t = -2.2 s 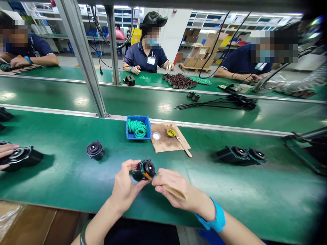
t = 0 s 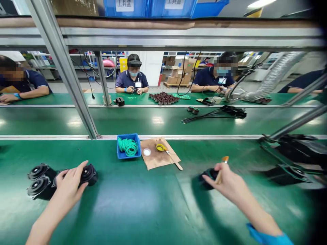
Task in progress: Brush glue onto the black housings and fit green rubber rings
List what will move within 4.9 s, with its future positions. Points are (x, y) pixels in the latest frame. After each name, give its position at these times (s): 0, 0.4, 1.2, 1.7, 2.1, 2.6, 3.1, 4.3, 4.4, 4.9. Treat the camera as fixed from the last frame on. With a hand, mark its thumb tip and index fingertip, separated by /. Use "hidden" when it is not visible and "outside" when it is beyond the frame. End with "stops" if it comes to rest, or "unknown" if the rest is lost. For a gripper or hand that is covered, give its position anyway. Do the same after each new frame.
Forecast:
wooden-handled glue brush: (221, 170) (148, 143) (145, 138) (152, 181) (157, 198) (167, 199) (163, 186) (155, 187) (155, 192) (162, 211)
black housing: (211, 178) (226, 166) stops
black housing: (88, 176) (136, 191) (138, 191) (138, 192) (138, 190) (138, 189) (139, 190) (140, 197) (139, 197) (137, 195)
green rubber ring: hidden hidden hidden (140, 192) (140, 192) (139, 191) (140, 191) (144, 198) (143, 197) (141, 194)
left hand: (84, 178)/(88, 164) (129, 202)/(135, 174) (131, 203)/(125, 175) (139, 207)/(134, 188) (133, 197)/(135, 196) (135, 199)/(138, 196) (140, 203)/(134, 183) (145, 204)/(139, 189) (145, 203)/(139, 189) (141, 203)/(136, 186)
right hand: (203, 174)/(217, 172) (145, 147)/(147, 149) (136, 144)/(141, 143) (140, 196)/(150, 186) (144, 198)/(150, 202) (152, 199)/(154, 204) (157, 182)/(156, 197) (146, 186)/(146, 199) (145, 191)/(144, 202) (154, 209)/(147, 212)

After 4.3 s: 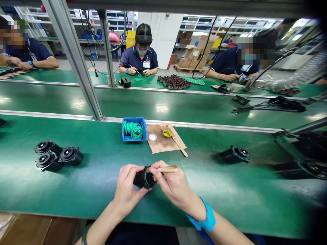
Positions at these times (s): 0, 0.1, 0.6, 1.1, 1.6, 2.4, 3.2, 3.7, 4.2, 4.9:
wooden-handled glue brush: (162, 169) (163, 175) (171, 193) (163, 196) (164, 197) (167, 169) (208, 151) (170, 126) (143, 121) (146, 164)
black housing: (145, 178) (144, 177) (142, 175) (143, 175) (142, 175) (145, 179) (205, 161) (220, 150) stops
black housing: (72, 156) (72, 156) (72, 156) (72, 156) (72, 156) (72, 156) (72, 156) (74, 157) (126, 166) (130, 169)
green rubber ring: (147, 178) (146, 177) (144, 174) (146, 174) (145, 174) (144, 178) (189, 160) (224, 147) stops
left hand: (149, 184)/(144, 170) (149, 183)/(143, 170) (145, 182)/(141, 167) (145, 181)/(142, 168) (143, 182)/(140, 168) (150, 188)/(137, 166) (93, 178)/(92, 165) (71, 158)/(76, 148) (128, 175)/(126, 154) (129, 177)/(127, 165)
right hand: (154, 168)/(152, 180) (153, 173)/(150, 183) (162, 191)/(154, 192) (156, 191)/(150, 195) (158, 194)/(150, 196) (154, 176)/(157, 172) (198, 162)/(203, 156) (161, 131)/(166, 133) (140, 125)/(140, 127) (132, 176)/(142, 170)

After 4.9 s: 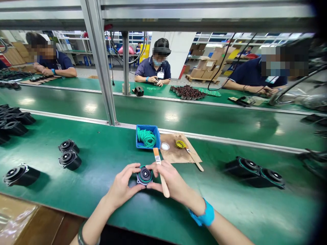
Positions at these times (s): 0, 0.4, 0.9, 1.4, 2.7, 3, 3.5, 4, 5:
wooden-handled glue brush: (161, 173) (164, 176) (166, 183) (167, 190) (175, 177) (172, 176) (171, 167) (170, 166) (171, 180)
black housing: (145, 176) (145, 175) (146, 174) (146, 175) (146, 173) (147, 173) (148, 175) (150, 180) (152, 178)
green rubber ring: (145, 176) (145, 176) (146, 176) (146, 175) (146, 177) (147, 178) (149, 178) (152, 184) (153, 180)
left hand: (143, 184)/(141, 172) (143, 184)/(143, 169) (144, 184)/(141, 175) (142, 184)/(144, 181) (149, 187)/(143, 168) (149, 187)/(143, 169) (149, 190)/(145, 168) (153, 197)/(144, 165) (156, 185)/(148, 166)
right hand: (147, 184)/(157, 179) (147, 185)/(158, 182) (151, 184)/(152, 181) (157, 188)/(154, 190) (165, 175)/(162, 182) (162, 174)/(161, 183) (164, 165)/(168, 181) (162, 167)/(160, 176) (160, 177)/(158, 183)

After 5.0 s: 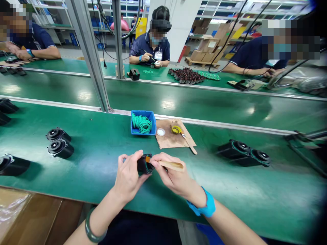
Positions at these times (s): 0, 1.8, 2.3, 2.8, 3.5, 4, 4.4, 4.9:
wooden-handled glue brush: (165, 164) (168, 169) (261, 149) (147, 122) (150, 152) (156, 175) (164, 169) (171, 153)
black housing: (145, 164) (161, 170) (254, 160) stops
black housing: (60, 148) (60, 148) (74, 152) (136, 162) stops
green rubber ring: (148, 164) hidden hidden (260, 158) stops
left hand: (150, 169)/(142, 152) (124, 167)/(126, 144) (79, 151)/(66, 139) (134, 172)/(131, 149) (135, 171)/(132, 158) (132, 170)/(134, 169) (131, 170)/(142, 173) (137, 170)/(131, 151)
right hand: (154, 162)/(152, 167) (161, 180)/(164, 173) (218, 139)/(229, 143) (146, 123)/(146, 126) (138, 164)/(148, 157) (144, 170)/(146, 176) (154, 166)/(153, 169) (166, 148)/(156, 150)

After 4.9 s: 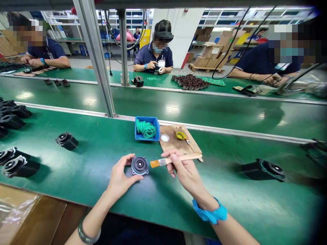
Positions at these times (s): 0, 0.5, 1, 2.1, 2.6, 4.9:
wooden-handled glue brush: (175, 159) (164, 165) (164, 156) (160, 167) (167, 171) (261, 157)
black housing: (139, 166) (140, 166) (140, 166) (145, 171) (146, 170) (239, 164)
black housing: (67, 142) (67, 142) (67, 142) (67, 142) (67, 142) (74, 142)
green rubber ring: (139, 167) (140, 167) (141, 168) (149, 170) (149, 170) hidden
left hand: (141, 176)/(135, 157) (142, 177)/(136, 159) (143, 178)/(136, 160) (150, 178)/(141, 155) (151, 178)/(141, 156) (79, 137)/(74, 135)
right hand: (170, 154)/(160, 156) (156, 165)/(158, 174) (154, 157)/(157, 167) (150, 167)/(150, 172) (156, 168)/(156, 173) (235, 159)/(248, 160)

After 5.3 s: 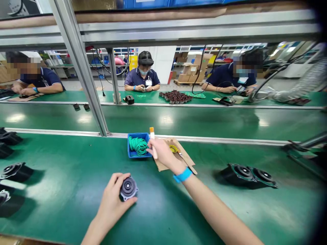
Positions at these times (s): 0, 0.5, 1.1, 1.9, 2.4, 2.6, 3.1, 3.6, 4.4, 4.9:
wooden-handled glue brush: (153, 143) (150, 160) (149, 181) (173, 176) (161, 190) (163, 190) (159, 185) (157, 174) (153, 179) (159, 203)
black housing: (128, 187) (131, 187) (127, 189) (132, 189) (132, 188) (132, 188) (132, 188) (133, 188) (137, 195) (138, 193)
green rubber ring: hidden (137, 175) (134, 189) (135, 188) (136, 188) (136, 188) (136, 188) (137, 188) (144, 194) (145, 190)
left hand: (131, 195)/(130, 175) (134, 199)/(126, 174) (133, 200)/(130, 187) (137, 198)/(128, 175) (137, 200)/(131, 180) (137, 199)/(132, 180) (138, 200)/(131, 179) (137, 200)/(131, 180) (146, 205)/(135, 183) (146, 199)/(135, 180)
right hand: (149, 149)/(151, 150) (137, 164)/(146, 164) (137, 201)/(136, 181) (167, 174)/(154, 167) (152, 189)/(150, 200) (152, 186)/(152, 200) (150, 183)/(153, 192) (147, 173)/(155, 190) (141, 181)/(147, 196) (147, 200)/(150, 214)

